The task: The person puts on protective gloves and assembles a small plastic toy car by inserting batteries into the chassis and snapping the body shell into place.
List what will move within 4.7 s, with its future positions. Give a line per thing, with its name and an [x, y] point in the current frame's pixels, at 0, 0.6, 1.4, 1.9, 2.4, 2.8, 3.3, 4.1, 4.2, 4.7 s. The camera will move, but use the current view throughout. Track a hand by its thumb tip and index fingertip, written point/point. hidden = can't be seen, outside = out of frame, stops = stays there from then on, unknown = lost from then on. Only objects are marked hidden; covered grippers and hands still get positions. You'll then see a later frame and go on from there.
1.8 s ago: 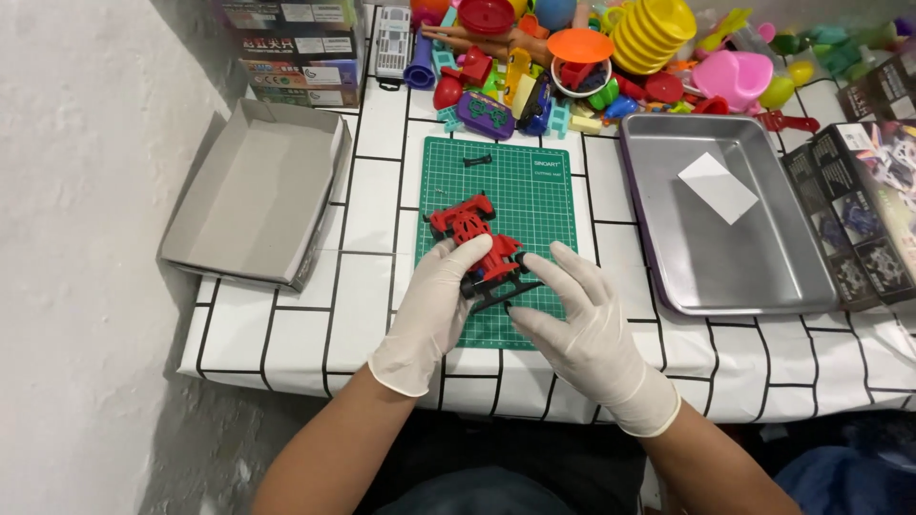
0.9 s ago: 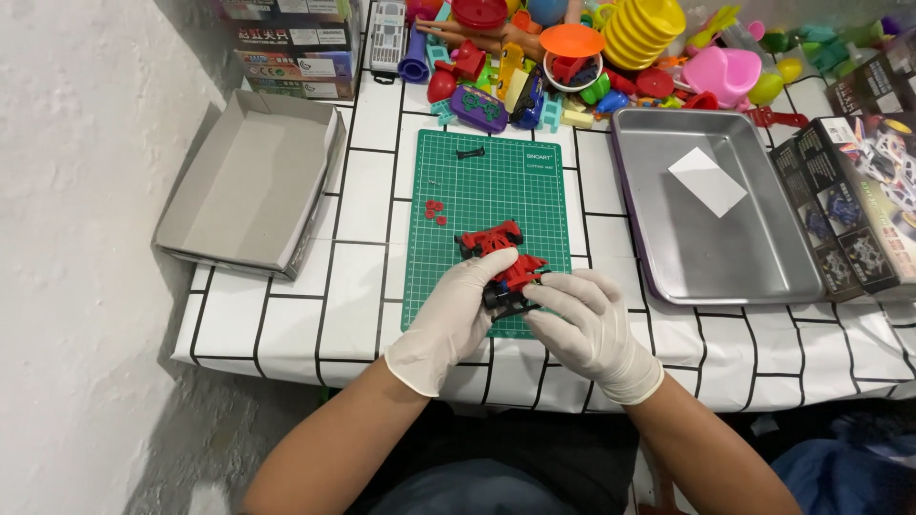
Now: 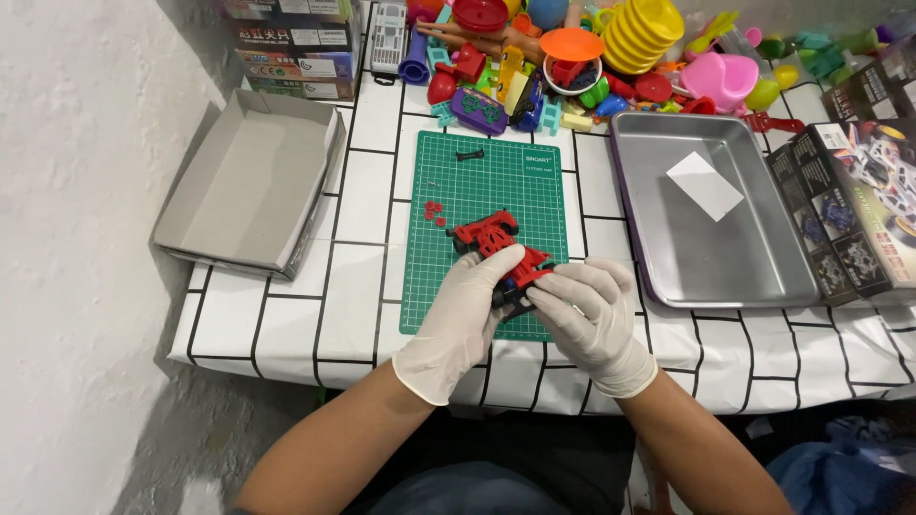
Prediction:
red toy car body shell: [502, 249] [511, 254] [510, 251] [497, 243] [483, 220] [479, 226] [481, 234] [488, 237] [485, 232] [481, 172]
black toy car chassis: [499, 267] [505, 272] [504, 270] [497, 266] [487, 250] [485, 253] [485, 257] [488, 257] [487, 251] [484, 201]
left hand: [524, 244]/[511, 247] [534, 248]/[516, 251] [538, 250]/[517, 245] [527, 250]/[509, 247] [516, 239]/[496, 225] [508, 234]/[492, 231] [506, 241]/[492, 242] [515, 239]/[501, 241] [515, 229]/[498, 233] [509, 189]/[491, 183]
right hand: [531, 295]/[527, 296] [540, 307]/[531, 309] [538, 303]/[522, 310] [527, 296]/[516, 302] [513, 301]/[511, 291] [518, 283]/[511, 278] [522, 289]/[511, 293] [525, 285]/[516, 293] [521, 284]/[514, 288] [512, 254]/[523, 219]

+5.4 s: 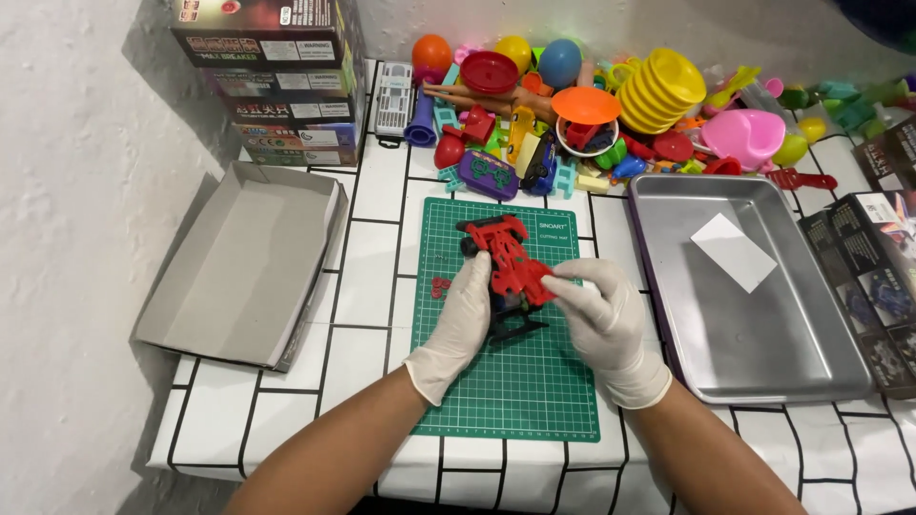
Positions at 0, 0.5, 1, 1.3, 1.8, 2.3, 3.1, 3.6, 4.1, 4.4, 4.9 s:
red toy car body shell: [510, 260] [503, 283] [536, 258] [515, 277] stops
black toy car chassis: [502, 285] [503, 296] [452, 251] [432, 240] [460, 249] [470, 250] [485, 264] stops
straight black plastic bar clip: [477, 226] [477, 226] [477, 226] [477, 226] [509, 210] [546, 193] [502, 245] stops
left hand: [497, 248]/[515, 239] [495, 260]/[504, 240] [423, 224]/[445, 219] [404, 215]/[430, 209] [442, 224]/[461, 221] [452, 222]/[478, 221] [472, 241]/[490, 237] [476, 245]/[492, 233] [474, 244]/[490, 229] [486, 244]/[495, 224] [500, 250]/[499, 226]
right hand: [551, 289]/[546, 278] [528, 325]/[520, 314] [551, 282]/[555, 279] [521, 308]/[531, 291] [500, 224]/[482, 217] [554, 195]/[547, 184] [512, 246]/[502, 237] [510, 245]/[499, 237] [503, 258]/[502, 237] stops

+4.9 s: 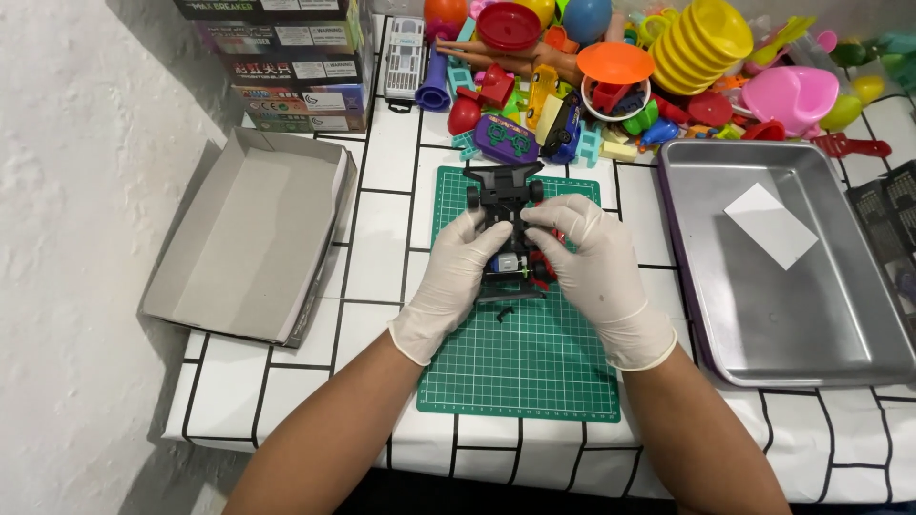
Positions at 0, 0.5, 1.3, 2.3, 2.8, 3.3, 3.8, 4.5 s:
red toy car body shell: [544, 263] [544, 263] [553, 221] [471, 215] stops
black toy car chassis: [507, 233] [501, 232] [472, 217] [463, 225] stops
left hand: [519, 224]/[518, 197] [512, 220]/[509, 200] [455, 200]/[475, 187] [461, 197]/[476, 173] [460, 200]/[476, 176] [459, 202]/[472, 179] stops
right hand: [528, 230]/[524, 215] [545, 218]/[525, 209] [548, 261]/[543, 231] [509, 278]/[500, 277] [505, 278]/[499, 277] [510, 276]/[501, 274] stops

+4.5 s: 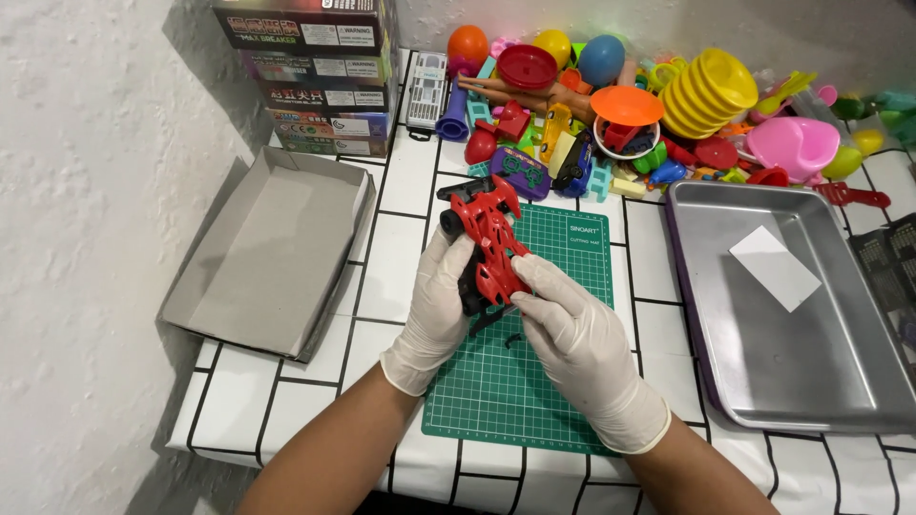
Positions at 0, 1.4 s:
black toy car chassis: [477, 252] [496, 266]
left hand: [476, 230]/[487, 208] [508, 246]/[502, 222]
right hand: [523, 300]/[516, 293] [518, 291]/[515, 274]

